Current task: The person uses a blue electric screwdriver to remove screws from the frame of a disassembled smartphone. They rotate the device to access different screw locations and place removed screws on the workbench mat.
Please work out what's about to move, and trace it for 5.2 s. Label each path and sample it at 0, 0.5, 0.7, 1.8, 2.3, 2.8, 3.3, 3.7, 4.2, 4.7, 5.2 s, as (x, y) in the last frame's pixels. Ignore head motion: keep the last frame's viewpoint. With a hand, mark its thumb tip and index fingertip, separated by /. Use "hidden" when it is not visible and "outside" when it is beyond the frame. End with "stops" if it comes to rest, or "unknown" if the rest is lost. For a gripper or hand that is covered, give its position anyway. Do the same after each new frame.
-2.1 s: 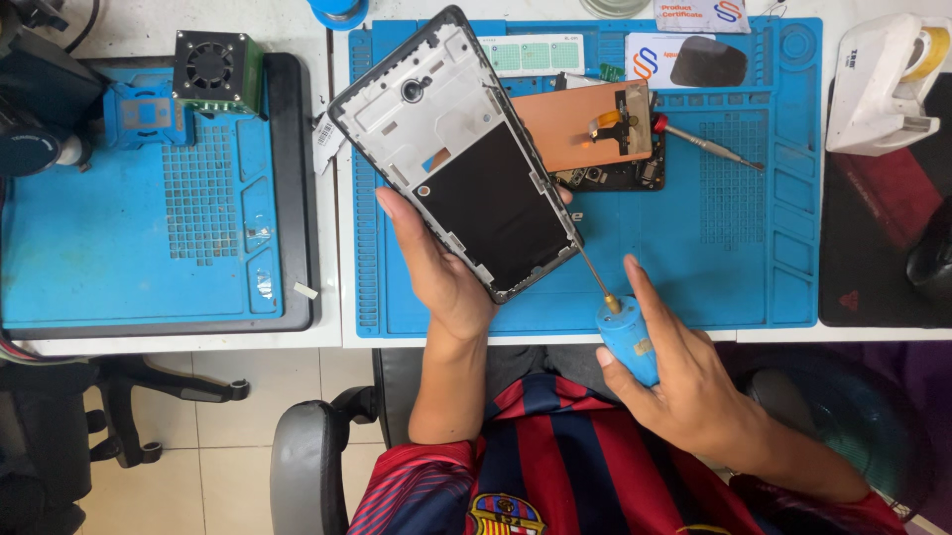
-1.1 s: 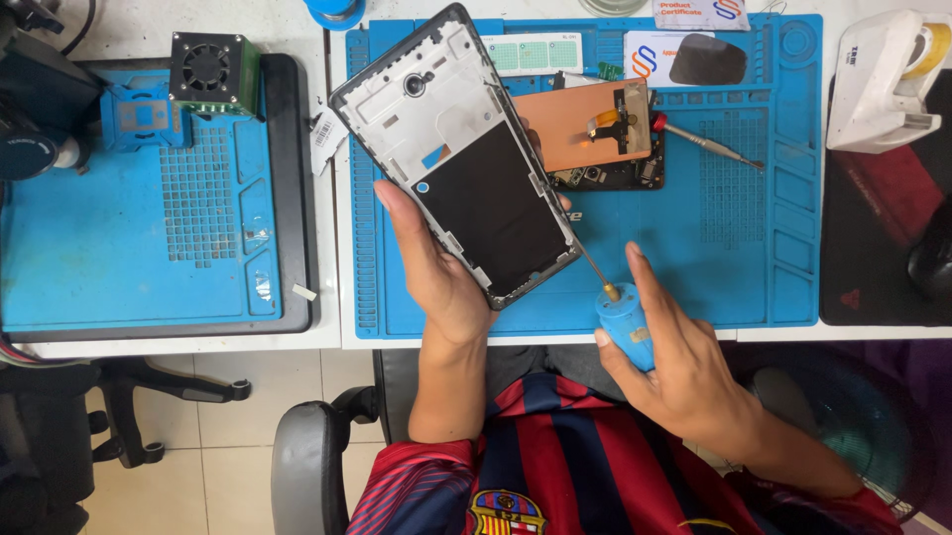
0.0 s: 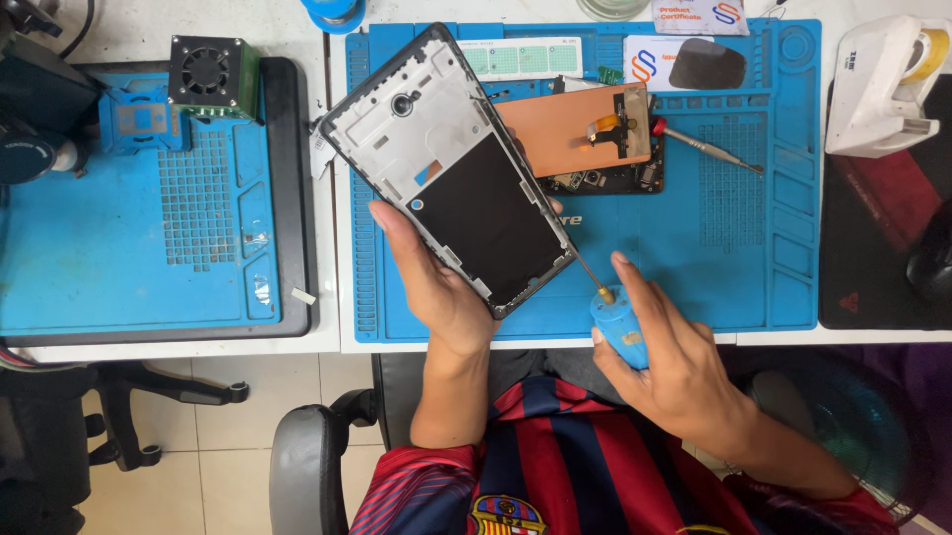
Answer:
black and silver smartphone frame: (448, 171) (443, 172) (445, 173) (452, 171) (459, 170) (463, 173) (472, 176) (458, 176) (440, 176) (447, 173) (449, 174)
left hand: (372, 216)/(433, 151) (369, 222)/(411, 153) (372, 225)/(417, 157) (380, 219)/(438, 154) (388, 210)/(447, 151) (392, 216)/(451, 154) (401, 214)/(462, 157) (386, 221)/(437, 157) (374, 244)/(407, 168) (384, 239)/(422, 167) (388, 233)/(418, 165)
right hand: (600, 332)/(624, 253) (602, 328)/(625, 255) (599, 332)/(621, 255) (596, 322)/(618, 245) (596, 321)/(617, 242) (594, 318)/(614, 244) (596, 311)/(619, 242) (597, 318)/(619, 248) (598, 334)/(615, 264) (595, 329)/(612, 255) (593, 321)/(609, 247)

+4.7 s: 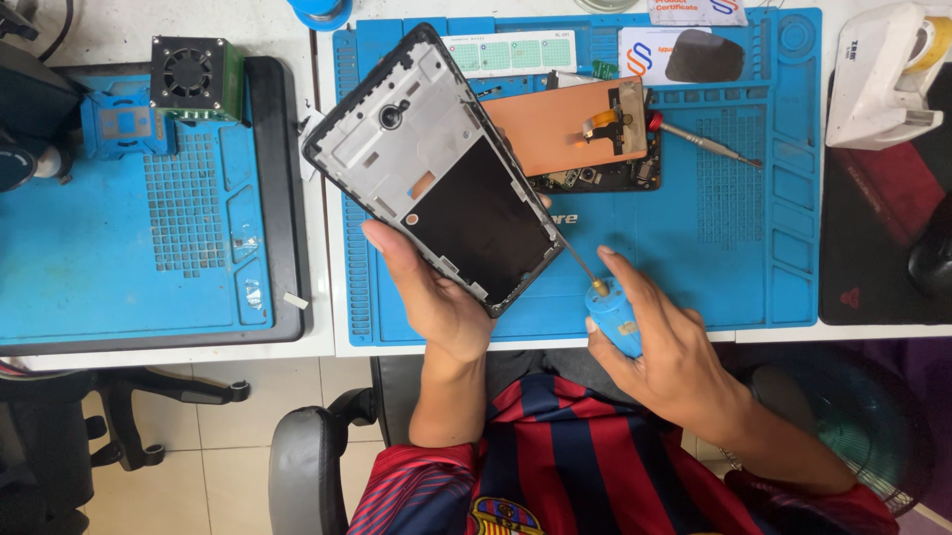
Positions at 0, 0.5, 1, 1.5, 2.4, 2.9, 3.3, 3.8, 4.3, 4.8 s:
black and silver smartphone frame: (436, 171) (439, 171) (443, 173) (439, 175) (441, 169) (454, 171) (540, 234) (537, 286) (550, 293) (550, 293)
blue electric screwdriver: (613, 315) (610, 309) (609, 305) (608, 305) (611, 299) (623, 296) (675, 282) (709, 250) (689, 267) (698, 302)
left hand: (372, 239)/(411, 165) (377, 234)/(407, 162) (379, 234)/(412, 166) (374, 233)/(403, 164) (365, 202)/(448, 150) (384, 211)/(448, 150) (524, 271)/(489, 181) (525, 318)/(472, 226) (545, 306)/(514, 215) (539, 299)/(547, 272)
right hand: (592, 326)/(608, 251) (590, 318)/(605, 244) (587, 313)/(603, 237) (587, 316)/(602, 238) (590, 309)/(599, 241) (594, 304)/(610, 234) (639, 299)/(657, 217) (676, 281)/(671, 196) (668, 293)/(639, 221) (688, 337)/(644, 256)

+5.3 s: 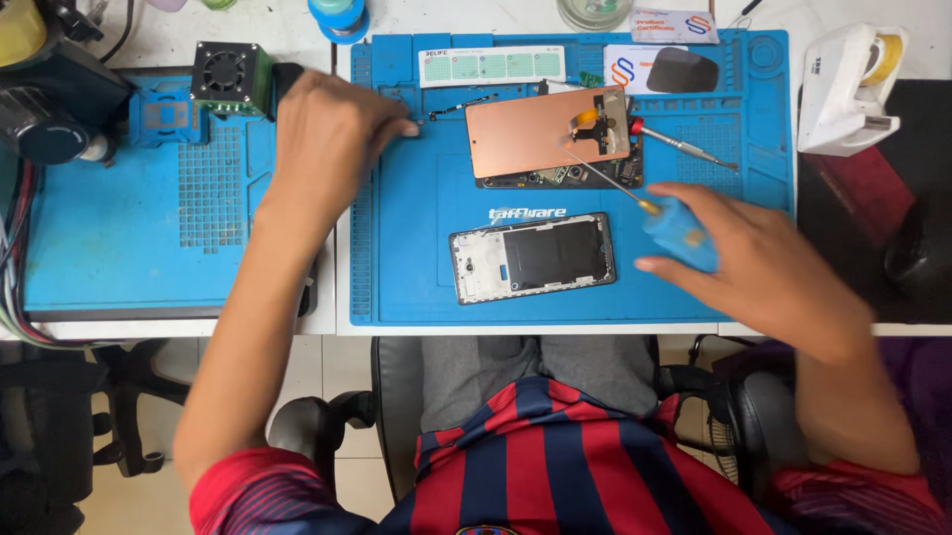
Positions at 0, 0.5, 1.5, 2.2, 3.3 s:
black and silver smartphone frame: (533, 257) (533, 257) (580, 213) (494, 175) (429, 131)
blue electric screwdriver: (680, 233) (618, 230) (751, 194) (682, 242) (640, 271)
left hand: (407, 127)/(393, 119) (392, 87)/(395, 77) (552, 266)/(481, 146) (415, 236)/(515, 133) (363, 213)/(458, 121)
right hand: (645, 267)/(656, 190) (600, 246)/(611, 197) (699, 189)/(739, 137) (630, 242)/(671, 190) (623, 290)/(639, 210)

